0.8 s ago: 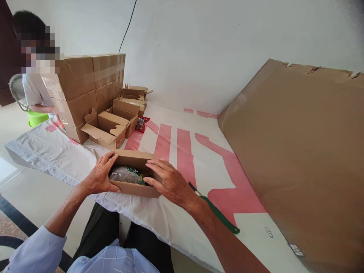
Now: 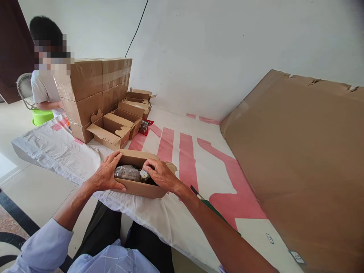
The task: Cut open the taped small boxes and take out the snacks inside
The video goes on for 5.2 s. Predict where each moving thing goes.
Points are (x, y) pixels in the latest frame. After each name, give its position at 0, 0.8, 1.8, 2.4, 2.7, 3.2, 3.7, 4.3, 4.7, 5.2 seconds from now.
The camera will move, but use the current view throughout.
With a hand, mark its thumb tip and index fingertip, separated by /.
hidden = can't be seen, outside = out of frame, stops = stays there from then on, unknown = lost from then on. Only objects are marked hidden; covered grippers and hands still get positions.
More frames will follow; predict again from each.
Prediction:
open small cardboard box: (138, 174) (140, 183) (140, 186) stops
green and clear snack bag: (131, 174) (148, 162) (143, 137) (142, 137) (142, 137) (143, 137) (144, 140) (141, 141) (141, 137) (140, 135)
left hand: (126, 192)/(124, 153) (129, 181)/(130, 149) (136, 152)/(135, 147) (132, 152)/(131, 147) (133, 152)/(132, 146) (134, 152)/(133, 147) (134, 159)/(134, 147) (131, 149)/(132, 149) (132, 142)/(132, 145) (131, 142)/(132, 146)
right hand: (143, 167)/(144, 173) (149, 127)/(150, 134) (142, 150)/(136, 147) (142, 149)/(137, 146) (143, 150)/(137, 146) (143, 154)/(139, 147) (145, 157)/(139, 150) (144, 156)/(139, 150) (145, 150)/(140, 145) (145, 149)/(141, 144)

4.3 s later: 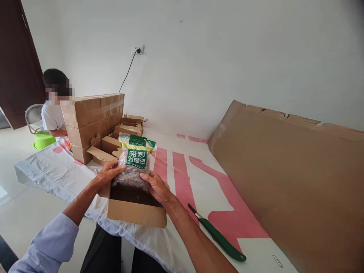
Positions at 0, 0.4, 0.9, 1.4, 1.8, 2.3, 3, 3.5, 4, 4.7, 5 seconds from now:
open small cardboard box: (137, 205) (137, 205) (137, 205) (137, 205) (138, 197) (142, 209) (140, 198) stops
green and clear snack bag: (135, 161) (135, 157) (135, 157) (137, 160) (173, 149) (135, 143) (104, 166) (108, 160) (110, 158) (118, 155) (118, 153)
empty small cardboard box: (105, 149) (105, 149) (105, 149) (105, 149) (105, 149) (105, 149) (113, 148) (117, 144) (119, 142) (123, 136) (125, 135)
left hand: (128, 168)/(129, 168) (129, 161)/(129, 165) (128, 161)/(130, 166) (129, 166)/(130, 174) (129, 207)/(130, 191) (128, 221)/(123, 219) (96, 167)/(106, 153) (103, 159)/(110, 151) (104, 156)/(112, 147) (113, 153)/(119, 143) (113, 151)/(119, 141)
right hand: (140, 174)/(135, 169) (140, 168)/(137, 164) (140, 168)/(137, 164) (143, 173)/(139, 167) (171, 164)/(170, 160) (137, 154)/(141, 154) (108, 170)/(108, 169) (112, 161)/(112, 160) (113, 158)/(114, 154) (122, 154)/(123, 149) (122, 153)/(123, 149)

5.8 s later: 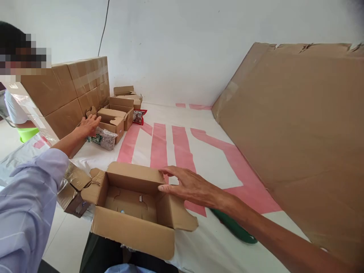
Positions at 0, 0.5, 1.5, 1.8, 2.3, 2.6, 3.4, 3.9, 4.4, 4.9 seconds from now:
open small cardboard box: (136, 208) (147, 198) (92, 153) (88, 156) stops
taped small cardboard box: (74, 191) (74, 191) (74, 191) (66, 193) (116, 218) (127, 218) (127, 208) (128, 211) (134, 215) (135, 210)
green utility knife: (233, 226) (233, 226) (233, 226) (233, 226) (233, 226) (233, 226) (233, 226) (212, 209) (209, 202) (169, 205)
left hand: (96, 135)/(102, 120) (122, 209)/(126, 206) (67, 151)/(70, 143) (52, 159)/(50, 168) (85, 189)/(89, 182) (94, 198)/(95, 191) (96, 200)/(95, 190) (98, 199)/(96, 191) (98, 205)/(98, 196) (100, 202)/(100, 197)
right hand: (160, 185)/(156, 175) (173, 183)/(168, 175) (186, 208)/(184, 206) (184, 205)/(184, 204) (155, 202)/(147, 192) (156, 197)/(150, 187) (163, 190)/(154, 182) (208, 208)/(210, 206) (202, 202)/(201, 204) (163, 200)/(164, 200)

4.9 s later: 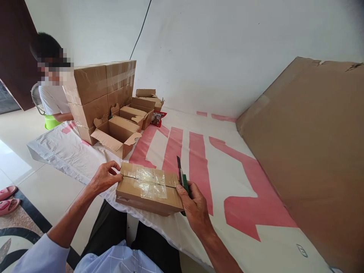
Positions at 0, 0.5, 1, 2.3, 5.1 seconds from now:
taped small cardboard box: (149, 189) (149, 188) (147, 188) (138, 181) (138, 177)
green utility knife: (184, 182) (183, 179) (184, 178) (178, 169) (176, 164)
left hand: (121, 176)/(120, 173) (120, 177)/(120, 175) (116, 177)/(119, 178) (121, 173)/(123, 168) (115, 175)/(122, 164)
right hand: (177, 182)/(177, 186) (177, 180)/(176, 183) (176, 179)/(175, 182) (168, 169)/(167, 172) (176, 167)/(181, 173)

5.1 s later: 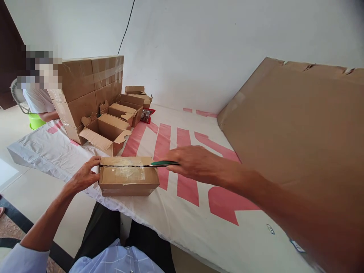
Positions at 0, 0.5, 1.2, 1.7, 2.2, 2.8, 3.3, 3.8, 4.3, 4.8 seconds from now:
taped small cardboard box: (129, 176) (125, 174) (126, 176) (125, 179) (126, 182) (127, 189) stops
green utility knife: (163, 163) (214, 200) (222, 216) stops
left hand: (104, 176)/(112, 165) (109, 174)/(112, 164) (106, 173)/(109, 155) (106, 169)/(110, 156) (107, 172)/(109, 158) (106, 177)/(110, 164) stops
right hand: (164, 164)/(169, 171) (213, 205)/(209, 196) (145, 175)/(150, 157) (145, 168)/(143, 157) (142, 172)/(139, 165) (144, 177)/(142, 173) (145, 176)/(143, 174) (140, 180)/(140, 172) (148, 178)/(142, 171) (146, 177)/(142, 171)

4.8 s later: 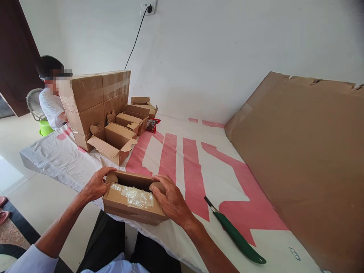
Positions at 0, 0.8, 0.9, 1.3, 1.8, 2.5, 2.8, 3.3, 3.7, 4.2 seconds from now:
right hand: (153, 185)/(150, 179) (153, 185)/(150, 180) (153, 185)/(150, 180) (154, 185)/(150, 180) (153, 185)/(150, 180) (154, 186)/(149, 180) (152, 186)/(150, 181) (148, 180)/(146, 174) (154, 176)/(152, 172) (155, 190)/(152, 180)

